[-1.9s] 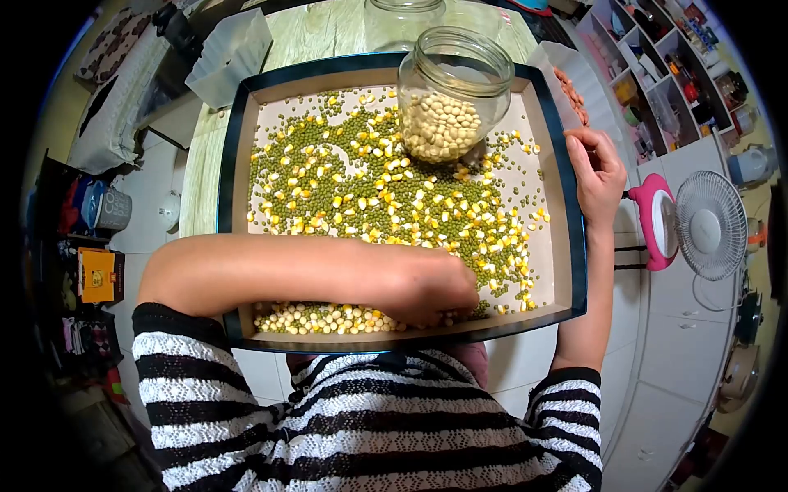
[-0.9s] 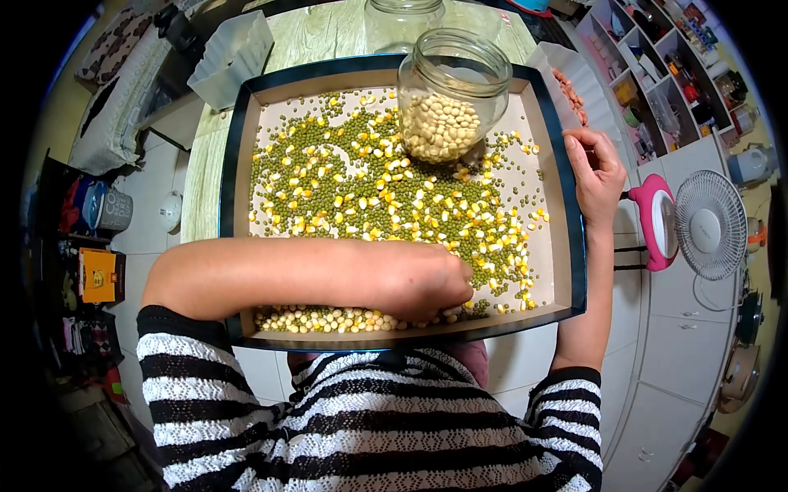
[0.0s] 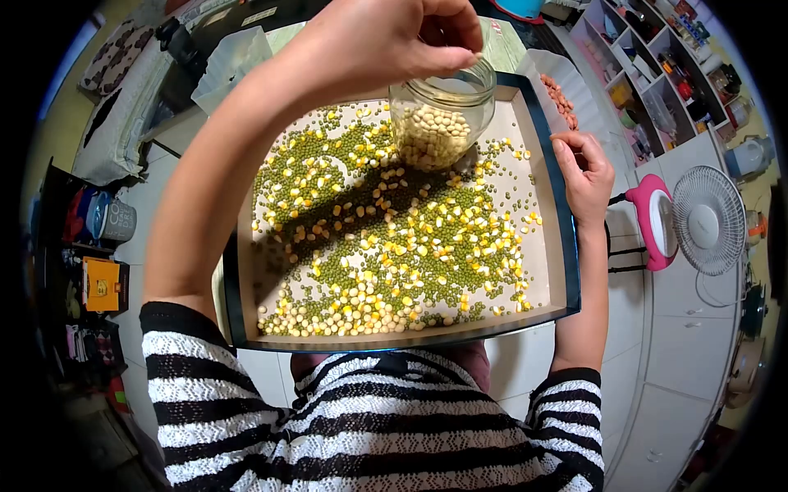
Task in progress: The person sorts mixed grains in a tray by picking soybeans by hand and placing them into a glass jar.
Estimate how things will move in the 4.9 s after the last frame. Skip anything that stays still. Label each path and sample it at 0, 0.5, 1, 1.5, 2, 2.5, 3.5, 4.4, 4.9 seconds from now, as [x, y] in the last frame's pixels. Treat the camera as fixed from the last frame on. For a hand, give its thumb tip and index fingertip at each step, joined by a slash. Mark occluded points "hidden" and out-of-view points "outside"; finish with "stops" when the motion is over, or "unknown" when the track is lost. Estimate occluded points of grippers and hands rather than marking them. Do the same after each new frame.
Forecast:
left hand: [463, 65]/[462, 53] [431, 302]/[448, 287] [425, 316]/[439, 307] [434, 314]/[434, 305] [441, 323]/[444, 316] [445, 318]/[443, 311] [445, 262]/[463, 252] [435, 322]/[435, 319] [436, 321]/[433, 318]

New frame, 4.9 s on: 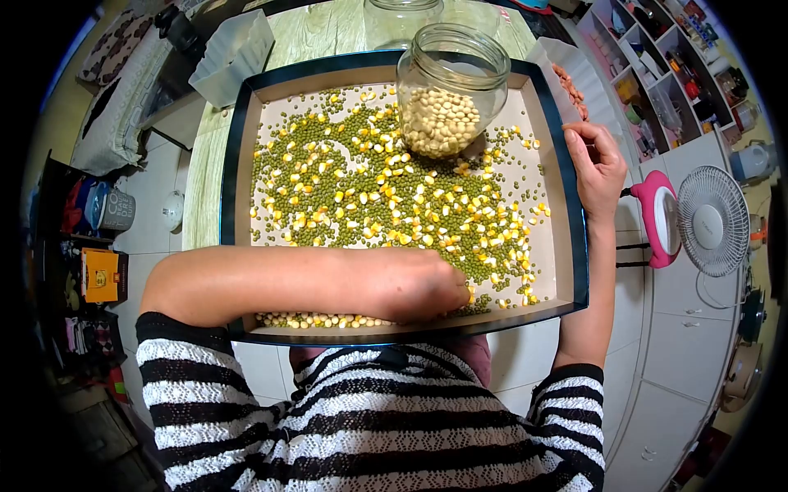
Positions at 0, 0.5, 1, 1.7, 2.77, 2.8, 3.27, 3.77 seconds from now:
left hand: [443, 314]/[440, 310] [482, 52]/[492, 41] [455, 249]/[476, 234] [453, 318]/[443, 311] [456, 308]/[454, 301] [457, 309]/[455, 299] [499, 112]/[510, 103] [445, 47]/[451, 29]

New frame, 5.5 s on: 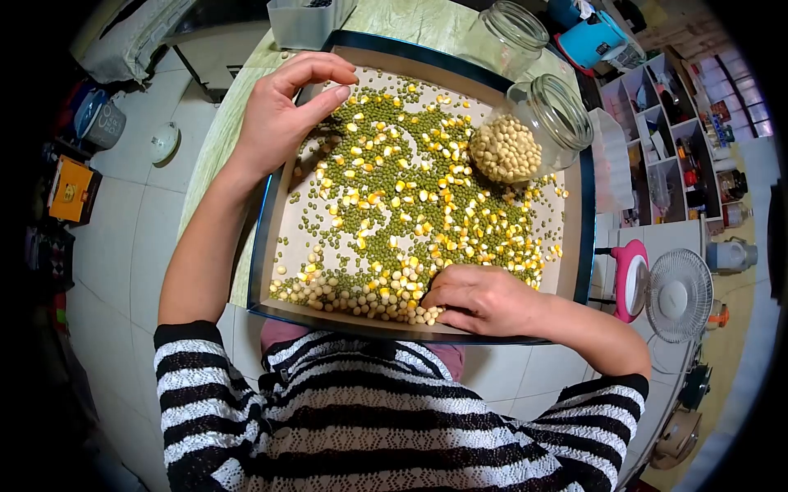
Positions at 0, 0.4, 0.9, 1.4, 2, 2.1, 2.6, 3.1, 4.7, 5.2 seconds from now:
pale round soybean: hidden [434, 302] [468, 278] [599, 97] hidden hidden hidden hidden hidden hidden
right hand: [443, 318]/[431, 304] [440, 306]/[437, 298] [468, 282]/[470, 275] [599, 103]/[598, 94] [455, 318]/[446, 308] [456, 321]/[449, 312] [455, 304]/[454, 296] [449, 304]/[449, 294] [441, 307]/[442, 301] [416, 282]/[406, 271]

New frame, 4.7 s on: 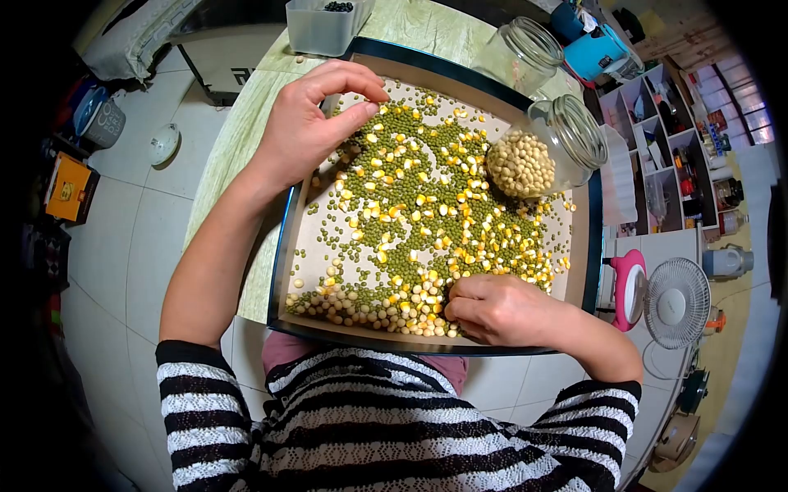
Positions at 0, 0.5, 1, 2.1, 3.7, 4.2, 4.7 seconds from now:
pinch of pale soybeans: hidden [418, 292] hidden [589, 120] hidden hidden hidden
right hand: [460, 320]/[462, 314] [437, 297]/[428, 286] [437, 302]/[437, 293] [596, 125]/[600, 114] [409, 302]/[403, 293] [426, 296]/[426, 288] [517, 223]/[514, 212]

